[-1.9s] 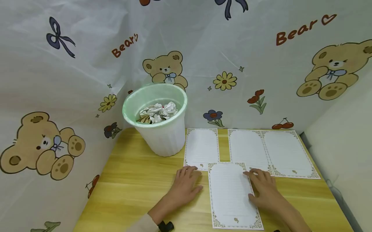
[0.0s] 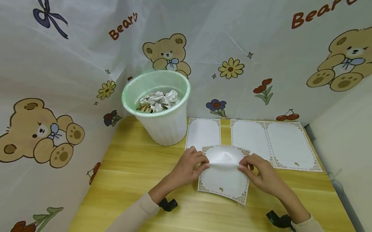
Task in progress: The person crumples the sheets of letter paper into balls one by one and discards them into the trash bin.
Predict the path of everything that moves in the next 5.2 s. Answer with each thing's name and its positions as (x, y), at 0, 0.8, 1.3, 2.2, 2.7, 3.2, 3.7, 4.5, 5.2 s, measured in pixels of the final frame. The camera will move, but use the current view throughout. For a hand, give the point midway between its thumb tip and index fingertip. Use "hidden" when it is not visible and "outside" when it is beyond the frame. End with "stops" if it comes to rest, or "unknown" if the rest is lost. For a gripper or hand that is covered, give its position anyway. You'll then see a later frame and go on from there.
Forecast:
white letter paper with ornate border: (224, 170) (217, 172) (215, 176) (210, 178) (211, 175) (211, 164) (214, 162) (215, 161) (224, 163)
left hand: (212, 167) (220, 165) (218, 169) (217, 167) (220, 162) (219, 165) (215, 164) (215, 159) (219, 159)
right hand: (242, 170) (226, 161) (224, 163) (230, 170) (229, 164) (224, 161) (228, 156) (230, 154) (224, 157)

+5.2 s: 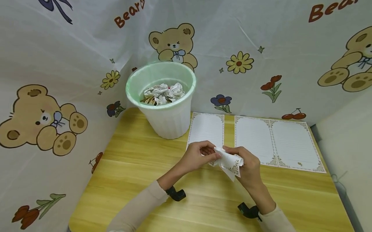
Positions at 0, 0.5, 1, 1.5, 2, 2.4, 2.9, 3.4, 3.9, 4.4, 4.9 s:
white letter paper with ornate border: (227, 160) (220, 157) (222, 162) (216, 161) (218, 161) (222, 159) (215, 157) (219, 157) (217, 158) (216, 163) (215, 158)
left hand: (222, 156) (219, 157) (217, 164) (215, 161) (218, 162) (220, 158) (222, 154) (223, 156) (218, 154) (221, 161) (220, 155)
right hand: (228, 154) (226, 157) (228, 155) (222, 159) (229, 160) (235, 156) (225, 158) (226, 158) (229, 158) (226, 166) (226, 160)

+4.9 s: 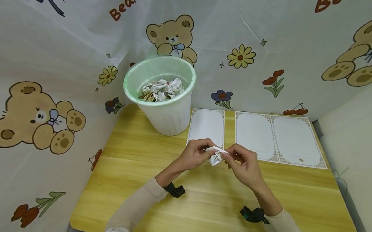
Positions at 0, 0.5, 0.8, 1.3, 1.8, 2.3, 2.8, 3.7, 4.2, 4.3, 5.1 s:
white letter paper with ornate border: (216, 155) (220, 151) (216, 151) (218, 148) (218, 151) (220, 149) (216, 150) (214, 151) (209, 147) (206, 149) (201, 148)
left hand: (220, 153) (223, 153) (222, 153) (220, 147) (219, 151) (221, 148) (218, 151) (217, 152) (210, 148) (208, 150) (203, 150)
right hand: (226, 158) (231, 152) (227, 155) (226, 151) (226, 156) (229, 153) (224, 151) (222, 154) (218, 136) (217, 121) (195, 78)

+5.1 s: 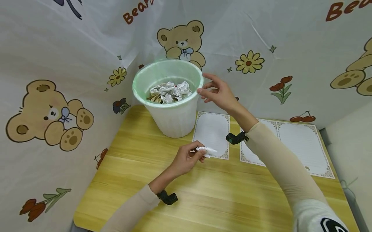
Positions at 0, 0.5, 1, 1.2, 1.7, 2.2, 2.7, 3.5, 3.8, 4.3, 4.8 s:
white letter paper with ornate border: (206, 151) (185, 100) (164, 89) (165, 90) hidden hidden hidden hidden hidden hidden hidden
white letter paper with ornate border: (212, 134) (212, 134) (212, 134) (212, 134) (212, 134) (213, 136) (217, 155) (217, 158) (218, 154) (224, 145) (225, 150)
left hand: (209, 153) (188, 102) (170, 89) (170, 89) (179, 104) (201, 149) (206, 156) (207, 159) (207, 153) (205, 139) (209, 143)
right hand: (203, 81) (203, 82) (203, 82) (203, 82) (212, 114) (221, 138) (226, 157) (231, 161) (234, 155) (243, 143) (243, 148)

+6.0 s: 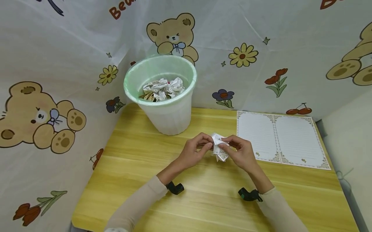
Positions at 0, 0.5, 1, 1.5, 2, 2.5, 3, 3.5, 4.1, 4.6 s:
white letter paper with ornate border: (220, 147) (222, 148) (218, 155) (216, 155) (214, 154) (212, 154) (213, 158) (214, 160) (214, 154) (216, 154)
right hand: (223, 145) (225, 151) (223, 154) (224, 152) (221, 148) (219, 151) (221, 156) (220, 161) (219, 155) (222, 153)

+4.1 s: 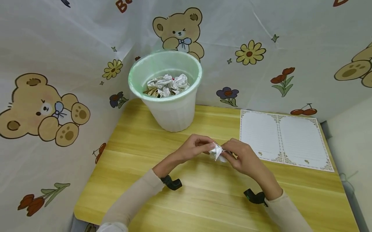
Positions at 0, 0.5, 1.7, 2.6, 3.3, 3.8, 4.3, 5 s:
left hand: (218, 147) (220, 147) (217, 152) (222, 149) (222, 153) (223, 155) (220, 148) (221, 149)

